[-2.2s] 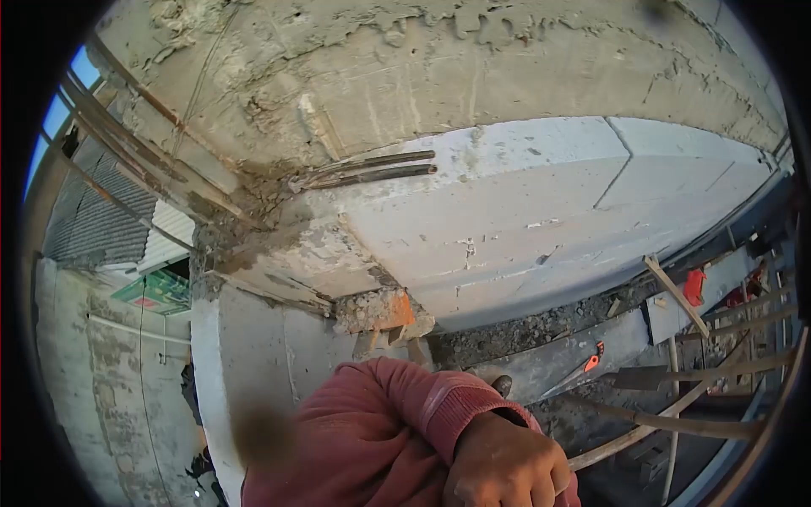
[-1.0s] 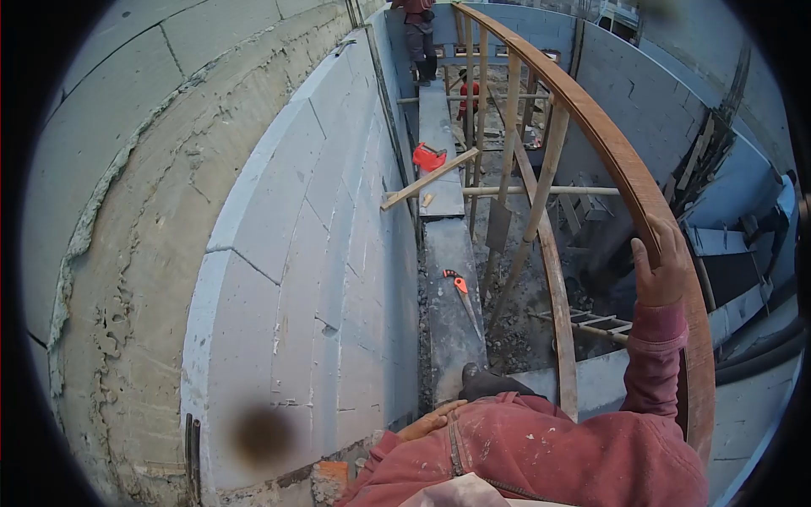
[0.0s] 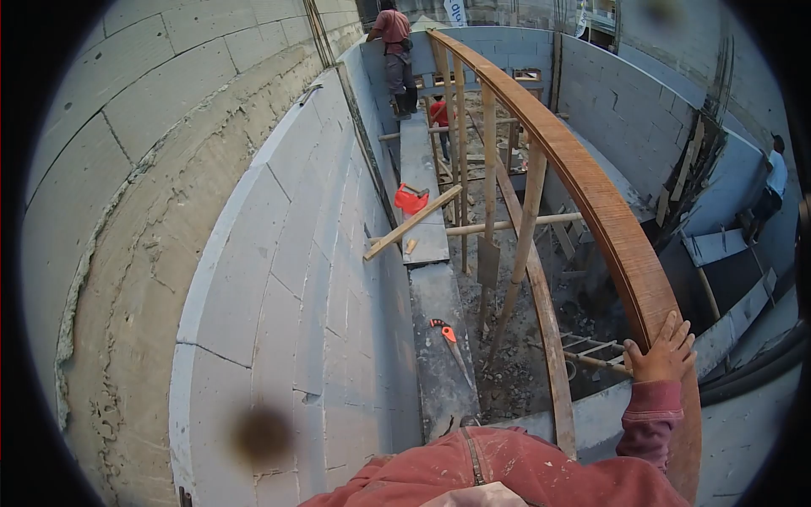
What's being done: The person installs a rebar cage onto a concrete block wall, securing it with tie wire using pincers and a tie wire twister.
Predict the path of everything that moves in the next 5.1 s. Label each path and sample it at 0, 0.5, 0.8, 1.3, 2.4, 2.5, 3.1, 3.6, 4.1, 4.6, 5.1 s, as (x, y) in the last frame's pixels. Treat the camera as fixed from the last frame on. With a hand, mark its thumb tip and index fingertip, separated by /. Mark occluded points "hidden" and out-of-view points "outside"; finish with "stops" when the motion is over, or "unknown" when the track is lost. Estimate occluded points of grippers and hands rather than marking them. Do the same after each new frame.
left hand: (398, 448)/(399, 451) (404, 433)/(404, 433) (389, 441)/(388, 441) (380, 444)/(380, 443) (443, 414)/(441, 414) (471, 404)/(468, 403) (470, 411)/(475, 387) (209, 341)/(172, 323) (210, 349)/(175, 335) (213, 345)/(180, 333) (203, 349)/(178, 332)
right hand: (638, 344)/(680, 313) (663, 352)/(684, 329) (672, 400)/(695, 382) (663, 417)/(676, 411) (645, 432)/(680, 408) (649, 434)/(680, 410) (665, 417)/(692, 396) (649, 395)/(686, 361) (642, 391)/(678, 354) (519, 335)/(534, 303) (402, 263)/(401, 250)

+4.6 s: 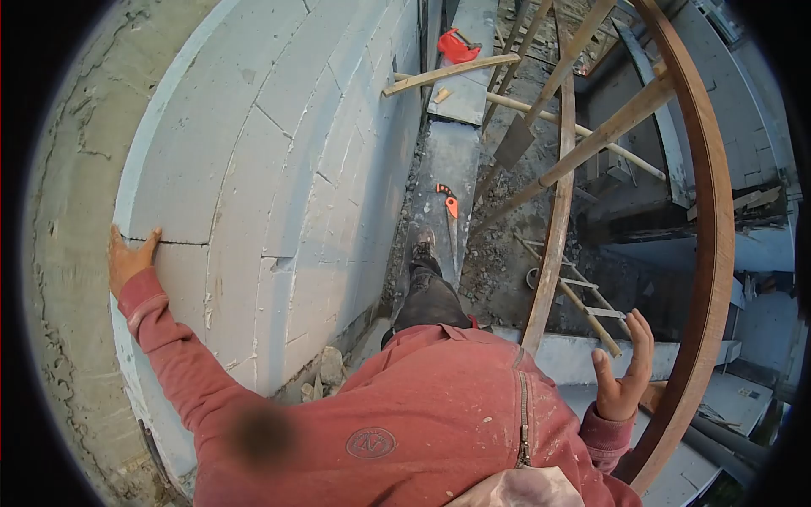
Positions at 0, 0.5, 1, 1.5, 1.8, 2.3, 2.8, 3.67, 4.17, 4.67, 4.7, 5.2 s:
claw hammer with metal handle: outside outside outside outside outside (448, 18) (478, 109) (471, 97) stops
left hand: (153, 232)/(112, 225) (142, 238)/(110, 222) (188, 48)/(151, 47) outside outside outside outside outside unknown
right hand: (597, 350)/(632, 319) (458, 137)/(461, 116) outside outside outside (447, 16)/(451, 18) (481, 100)/(483, 103) (435, 87)/(439, 92) unknown

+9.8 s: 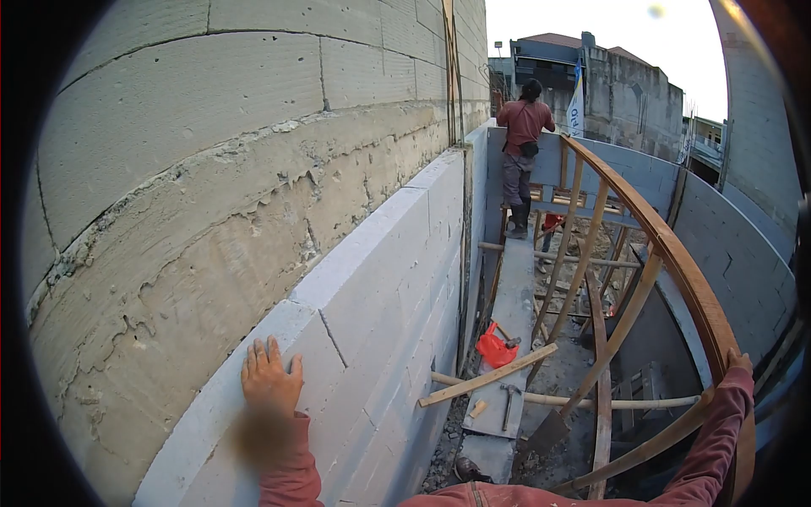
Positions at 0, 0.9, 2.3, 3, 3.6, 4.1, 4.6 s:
right hand: (733, 350)/(745, 355) (733, 350)/(746, 355) (577, 229)/(571, 196) (548, 169)/(547, 130) unknown

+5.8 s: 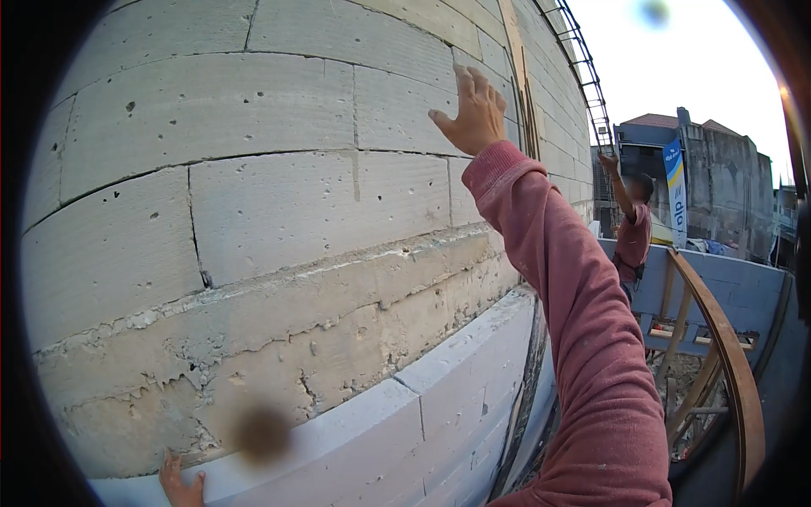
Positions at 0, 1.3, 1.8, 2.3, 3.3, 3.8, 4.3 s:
long rebar cage: (582, 66) (582, 66) hidden hidden (324, 345) (350, 355) (342, 403)

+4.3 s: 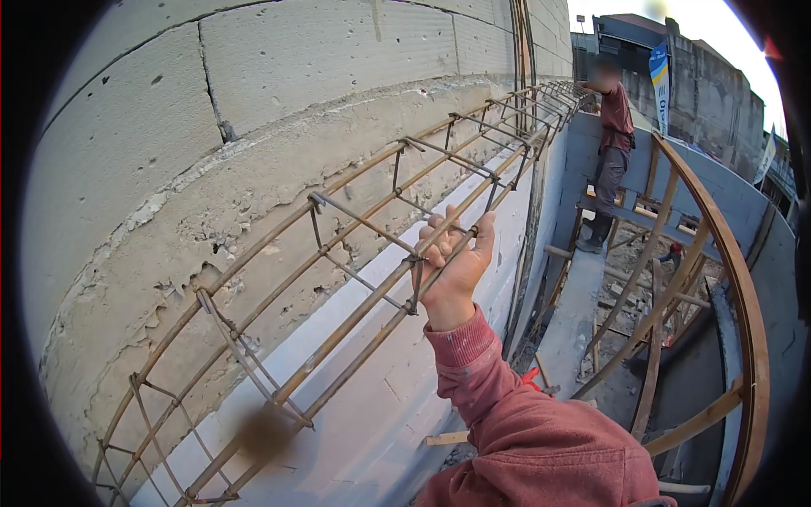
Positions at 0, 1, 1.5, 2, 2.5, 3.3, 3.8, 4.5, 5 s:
long rebar cage: (424, 209) hidden hidden hidden hidden hidden outside hidden hidden

